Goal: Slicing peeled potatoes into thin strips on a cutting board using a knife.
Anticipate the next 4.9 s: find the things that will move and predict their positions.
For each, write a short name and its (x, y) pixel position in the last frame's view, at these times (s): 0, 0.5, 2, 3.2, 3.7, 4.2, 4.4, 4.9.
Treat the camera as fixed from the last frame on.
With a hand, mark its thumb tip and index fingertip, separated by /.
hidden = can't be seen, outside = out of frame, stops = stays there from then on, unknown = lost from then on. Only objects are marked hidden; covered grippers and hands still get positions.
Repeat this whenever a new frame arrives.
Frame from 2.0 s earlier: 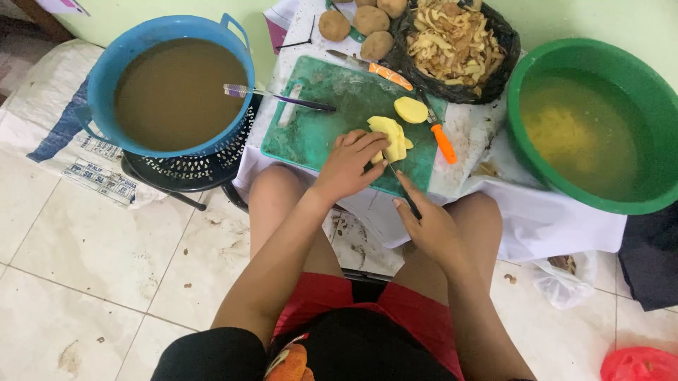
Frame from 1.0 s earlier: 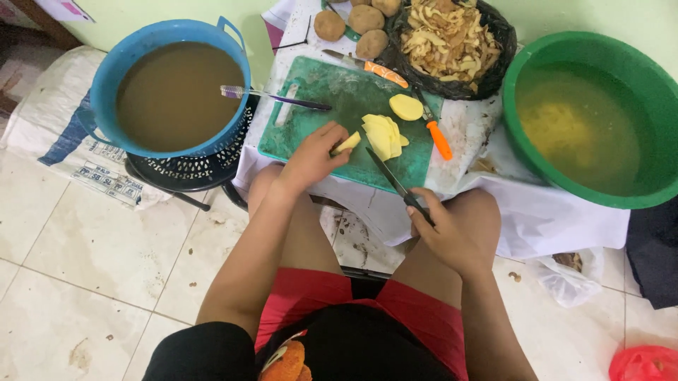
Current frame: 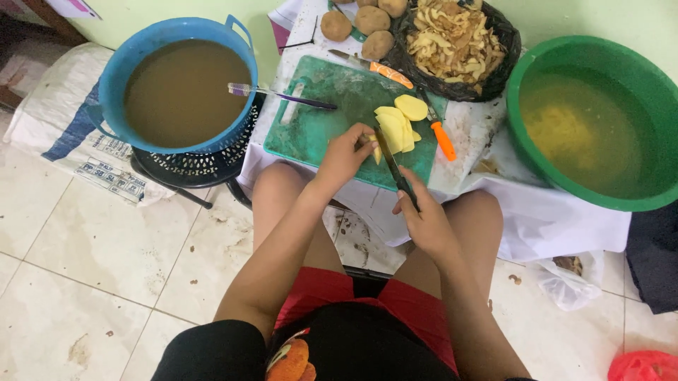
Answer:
black-handled kitchen knife: (396, 173) (396, 168) (398, 173) (389, 185) (391, 170) (390, 170) (390, 171) (378, 154)
right hand: (403, 193)/(399, 171) (406, 190)/(401, 164) (404, 196)/(402, 170) (395, 211)/(393, 183) (397, 188)/(395, 163) (397, 192)/(394, 165) (395, 190)/(393, 164) (383, 178)/(381, 154)

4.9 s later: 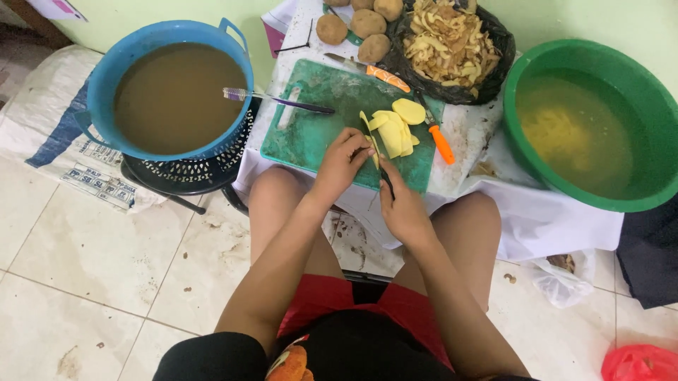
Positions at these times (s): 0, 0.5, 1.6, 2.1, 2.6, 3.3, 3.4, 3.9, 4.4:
black-handled kitchen knife: (378, 160) (390, 187) (380, 165) (391, 190) (386, 172) (384, 174) (384, 171) (380, 173) (382, 178)
right hand: (384, 184)/(381, 159) (398, 208)/(396, 181) (385, 185)/(382, 160) (399, 208)/(395, 182) (394, 195)/(390, 165) (390, 198)/(387, 169) (390, 195)/(388, 167) (386, 195)/(384, 169) (387, 203)/(385, 178)

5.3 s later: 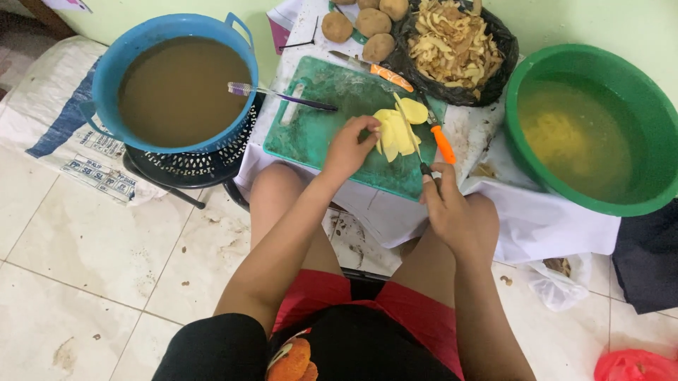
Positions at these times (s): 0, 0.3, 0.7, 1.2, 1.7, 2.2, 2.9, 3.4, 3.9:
black-handled kitchen knife: (418, 153) (411, 153) (410, 160) (438, 193) (451, 200) (405, 173) (401, 174) (391, 171) (389, 169)
thin potato slice: hidden hidden hidden (381, 109) (376, 112) (358, 127) (367, 148) (366, 149) (368, 156)
left hand: (378, 135)/(379, 126) (390, 145)/(392, 131) (407, 153)/(406, 152) (388, 121)/(392, 121) (384, 118)/(373, 105) (359, 114)/(357, 112) (367, 160)/(360, 138) (370, 163)/(368, 133) (368, 154)/(368, 148)
right hand: (421, 182)/(426, 170) (413, 185)/(427, 170) (409, 187)/(425, 173) (438, 221)/(449, 209) (457, 223)/(455, 222) (414, 192)/(413, 186) (412, 195)/(412, 189) (399, 194)/(401, 183) (399, 195)/(399, 180)

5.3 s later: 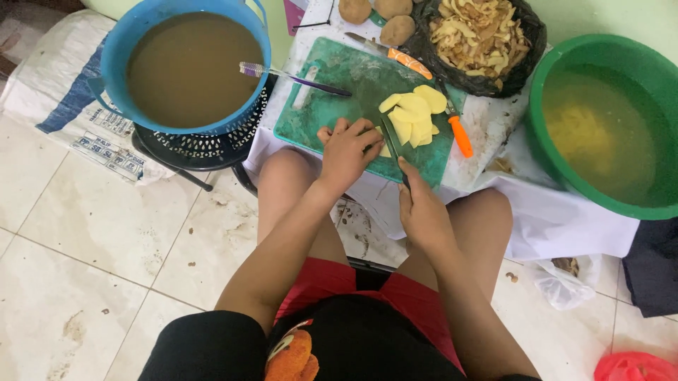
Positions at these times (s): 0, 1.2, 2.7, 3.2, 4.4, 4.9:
black-handled kitchen knife: (396, 159) (397, 175) (397, 166) (386, 153) (385, 151) (396, 166)
right hand: (403, 186)/(400, 162) (405, 207)/(401, 181) (402, 192)/(399, 168) (393, 177)/(389, 154) (393, 174)/(388, 154) (402, 189)/(399, 166)

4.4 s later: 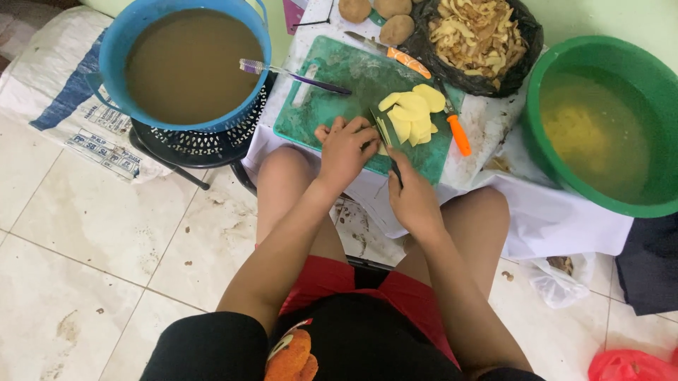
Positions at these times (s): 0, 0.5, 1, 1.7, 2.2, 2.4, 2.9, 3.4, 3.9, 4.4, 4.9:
black-handled kitchen knife: (387, 148) (398, 163) (388, 152) (398, 162) (388, 158) (386, 154) (395, 165) (387, 151) (393, 163) (388, 157) (396, 168)
right hand: (394, 171)/(389, 152) (403, 186)/(401, 163) (393, 174)/(390, 154) (403, 181)/(400, 159) (395, 180)/(392, 158) (391, 173)/(387, 152) (401, 189)/(398, 165) (392, 172)/(388, 151) (398, 184)/(394, 162) (393, 178)/(390, 156) (402, 191)/(399, 167)

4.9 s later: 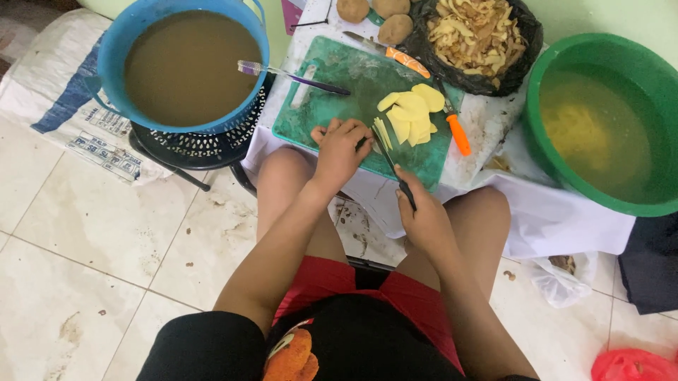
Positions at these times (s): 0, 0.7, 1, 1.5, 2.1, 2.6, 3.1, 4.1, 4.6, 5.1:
black-handled kitchen knife: (394, 169) (382, 154) (393, 175) (388, 163) (391, 171) (387, 165) (381, 158) (395, 172) (425, 181) (432, 175)
right hand: (400, 192)/(396, 168) (388, 173)/(384, 152) (399, 198)/(395, 175) (393, 181)/(389, 162) (397, 194)/(393, 172) (392, 183)/(389, 160) (389, 177)/(385, 154) (400, 198)/(395, 178) (438, 198)/(428, 184) (444, 176)/(430, 167)

